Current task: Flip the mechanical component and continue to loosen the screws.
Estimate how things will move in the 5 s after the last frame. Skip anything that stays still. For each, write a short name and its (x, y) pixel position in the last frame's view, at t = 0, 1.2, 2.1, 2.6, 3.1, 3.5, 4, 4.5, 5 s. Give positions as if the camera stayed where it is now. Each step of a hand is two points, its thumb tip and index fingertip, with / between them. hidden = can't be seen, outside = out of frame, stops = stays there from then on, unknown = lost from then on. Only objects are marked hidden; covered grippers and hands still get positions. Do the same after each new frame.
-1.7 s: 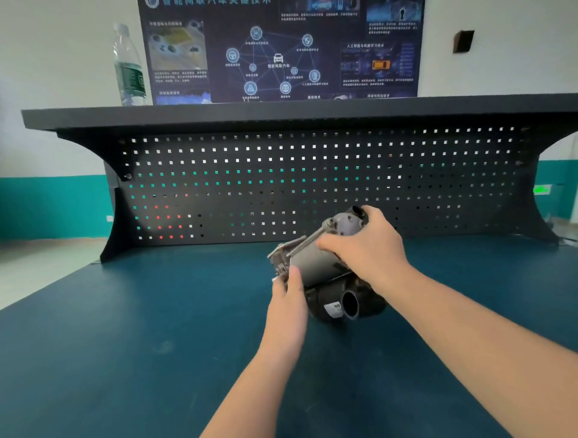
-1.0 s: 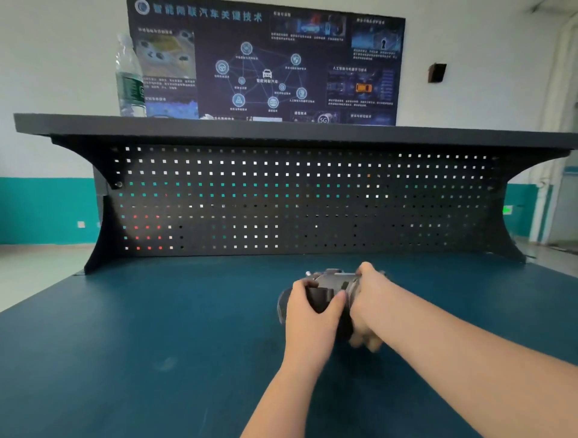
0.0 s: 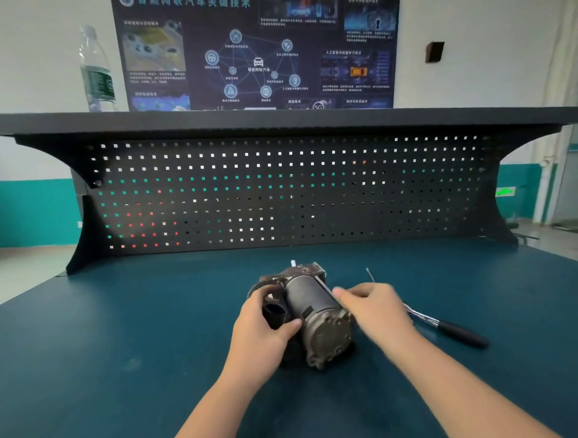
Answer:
ratchet wrench with black handle: (440, 325) (404, 333) (412, 314) (412, 314) (408, 308) (399, 301) (361, 289) (394, 296) (362, 309)
left hand: (299, 321)/(287, 292) (358, 318)/(358, 334) (361, 323)/(374, 338) (364, 326)/(376, 339) (363, 323)/(377, 337) (365, 323)/(377, 325) (365, 317)/(374, 319) (366, 315)/(378, 324) (368, 320)/(379, 322)
right hand: (337, 288)/(340, 302) (377, 340)/(375, 336) (398, 268)/(398, 307) (400, 284)/(406, 306) (396, 267)/(402, 293) (379, 275)/(394, 289) (341, 269)/(354, 267) (382, 262)/(392, 280) (338, 297)/(343, 288)

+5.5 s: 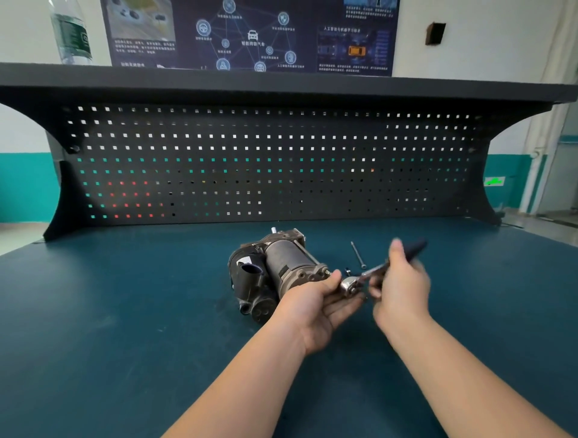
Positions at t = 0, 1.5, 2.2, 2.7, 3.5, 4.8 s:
gray and black compressor motor assembly: (274, 274) (284, 276) (271, 282) stops
ratchet wrench with black handle: (385, 266) (373, 248) (381, 242) (387, 283) (384, 236) (389, 250)
left hand: (347, 276)/(354, 286) (271, 237)/(263, 244) (352, 267)/(357, 288) (364, 275)/(368, 280) (361, 267)/(370, 272) (362, 273)/(366, 274)
right hand: (394, 239)/(387, 251) (358, 232)/(369, 260) (365, 228)/(372, 245) (385, 263)/(382, 272) (372, 224)/(379, 226) (394, 233)/(389, 243)

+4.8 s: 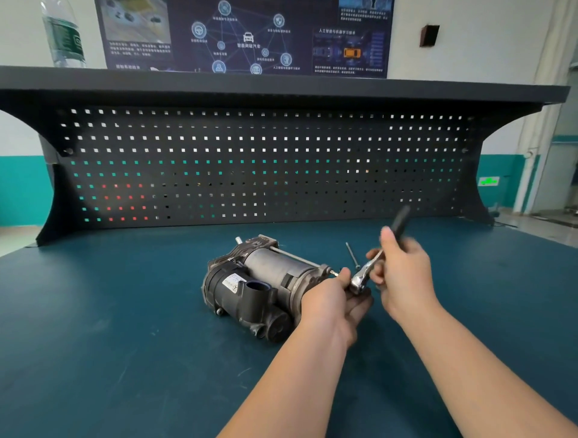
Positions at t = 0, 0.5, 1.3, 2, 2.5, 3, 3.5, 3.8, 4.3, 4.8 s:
ratchet wrench with black handle: (381, 251) (370, 239) (378, 282) (375, 240) (379, 268) (374, 278) (381, 268) (365, 239) (382, 264) (377, 283)
right hand: (385, 233)/(381, 244) (362, 225)/(363, 232) (379, 262)/(377, 267) (370, 222)/(370, 230) (383, 250)/(378, 259) (382, 259)/(379, 266) (387, 253)/(383, 259) (359, 226)/(357, 230) (387, 243)/(381, 253) (382, 260)/(380, 267)

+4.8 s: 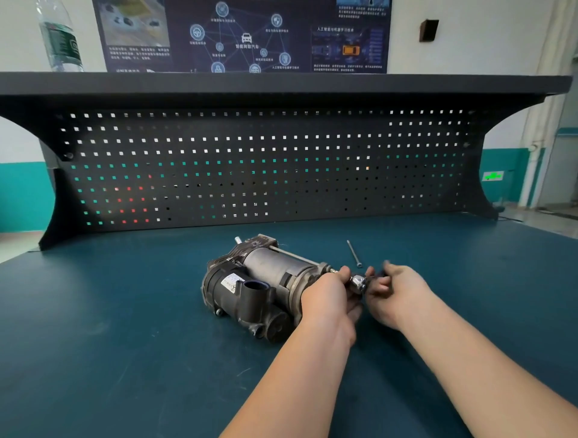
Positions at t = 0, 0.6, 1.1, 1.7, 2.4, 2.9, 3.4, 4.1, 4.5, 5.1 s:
ratchet wrench with black handle: (377, 280) (380, 266) (376, 280) (379, 272) (380, 240) (380, 269) (376, 280) (382, 246) (378, 272) (381, 257)
right hand: (382, 257)/(380, 264) (385, 245)/(380, 256) (383, 257)/(381, 265) (384, 253)/(380, 262) (380, 218)/(376, 232) (383, 250)/(378, 259) (381, 261)/(379, 267) (384, 225)/(381, 236) (381, 250)/(377, 259) (384, 236)/(379, 247)

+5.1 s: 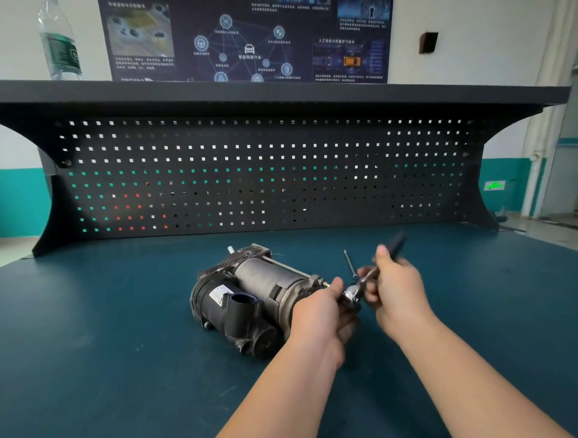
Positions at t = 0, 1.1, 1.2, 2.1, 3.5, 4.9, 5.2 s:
ratchet wrench with black handle: (375, 269) (374, 282) (373, 280) (344, 250) (364, 248) (331, 258) (377, 279)
right hand: (378, 248)/(372, 259) (379, 261)/(374, 272) (380, 260)/(373, 271) (331, 244)/(331, 237) (361, 228)/(353, 238) (319, 257)/(320, 255) (382, 261)/(373, 270)

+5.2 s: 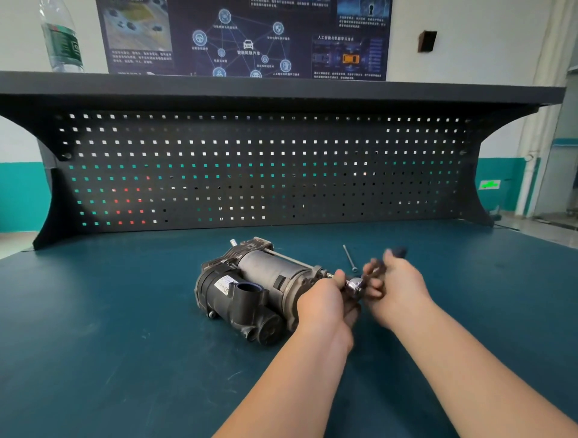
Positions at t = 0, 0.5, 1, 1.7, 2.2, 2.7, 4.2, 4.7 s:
ratchet wrench with black handle: (377, 270) (354, 243) (380, 258) (379, 267) (378, 269) (350, 245) (373, 242) (357, 244)
right hand: (382, 253)/(373, 261) (342, 231)/(343, 250) (383, 237)/(372, 251) (373, 255)/(370, 259) (372, 260)/(371, 264) (335, 242)/(339, 252) (360, 231)/(362, 239) (343, 237)/(347, 247)

